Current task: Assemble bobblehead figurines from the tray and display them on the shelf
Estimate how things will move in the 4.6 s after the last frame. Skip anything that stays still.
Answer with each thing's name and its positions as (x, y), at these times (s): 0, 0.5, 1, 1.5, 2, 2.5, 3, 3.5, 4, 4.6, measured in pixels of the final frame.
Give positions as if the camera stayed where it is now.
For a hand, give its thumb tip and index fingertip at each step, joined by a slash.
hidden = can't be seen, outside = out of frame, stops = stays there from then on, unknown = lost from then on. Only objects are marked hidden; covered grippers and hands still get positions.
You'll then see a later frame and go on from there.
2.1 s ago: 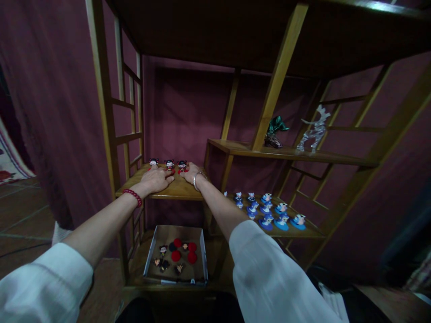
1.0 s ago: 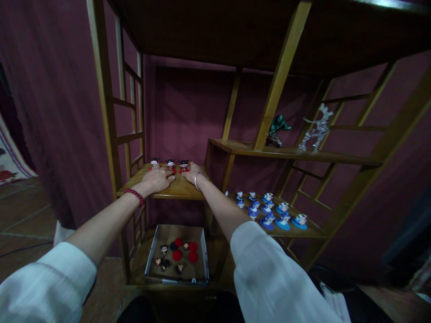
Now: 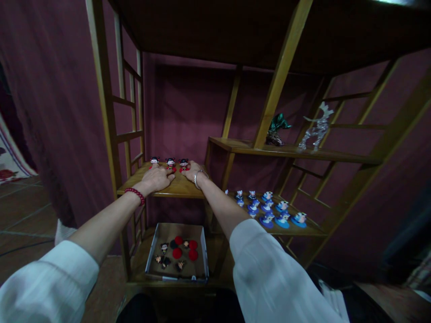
right hand: (183, 174)/(185, 166) (182, 174)/(185, 166) (182, 174)/(185, 166) (183, 174)/(187, 165) (182, 173)/(188, 163) (180, 174)/(177, 174) (178, 175)/(172, 174) stops

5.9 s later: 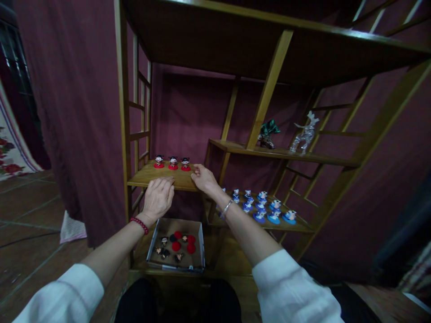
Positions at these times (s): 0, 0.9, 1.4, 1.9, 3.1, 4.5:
left hand: (173, 188)/(176, 181) (173, 188)/(177, 181) (173, 188)/(177, 181) (172, 189)/(177, 181) (170, 214)/(175, 193) (161, 256)/(164, 255)
right hand: (192, 175)/(192, 166) (184, 169)/(189, 165) (184, 169)/(188, 166) (184, 169)/(189, 165) (184, 198)/(176, 194) (190, 255)/(187, 251)

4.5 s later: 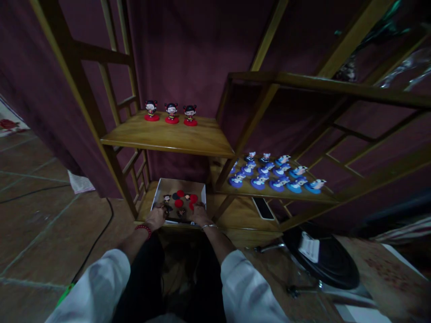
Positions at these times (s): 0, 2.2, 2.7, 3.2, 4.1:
left hand: (164, 214)/(167, 213) (172, 205)/(173, 200) (172, 205)/(175, 207) stops

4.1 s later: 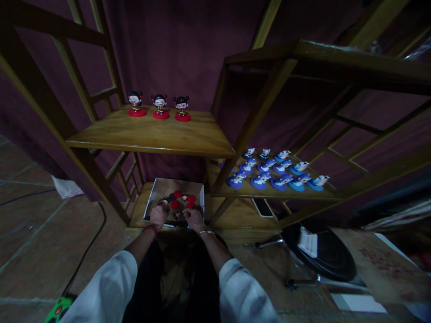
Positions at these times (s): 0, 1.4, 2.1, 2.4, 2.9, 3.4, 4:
white-faced doll figurine without base: (164, 203) (179, 218) (179, 221) (180, 220) (181, 220) (181, 218) (184, 217)
left hand: (165, 206)/(167, 207) (174, 224)/(178, 216) (177, 225)/(177, 216) (178, 225)/(177, 215) (180, 225)/(178, 221) (180, 221)/(179, 218) (170, 220)/(174, 215)
right hand: (186, 214)/(181, 213) (180, 217)/(180, 212) (181, 221)/(181, 217) (180, 225)/(180, 218) (180, 224)/(180, 219) (181, 221)/(181, 214) (185, 217)/(186, 213)

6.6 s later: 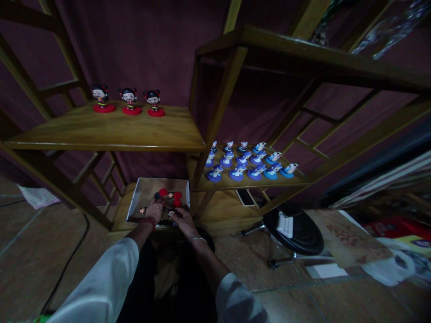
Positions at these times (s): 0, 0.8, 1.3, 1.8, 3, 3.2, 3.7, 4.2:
round red figurine base: hidden hidden hidden hidden hidden (157, 215) (156, 219) (154, 226)
left hand: (161, 208)/(167, 203) (161, 206)/(165, 203) (157, 210)/(164, 202) (155, 216)/(162, 199) (155, 219)/(159, 206) (157, 219)/(159, 206) (158, 219)/(160, 208) (157, 225)/(157, 213)

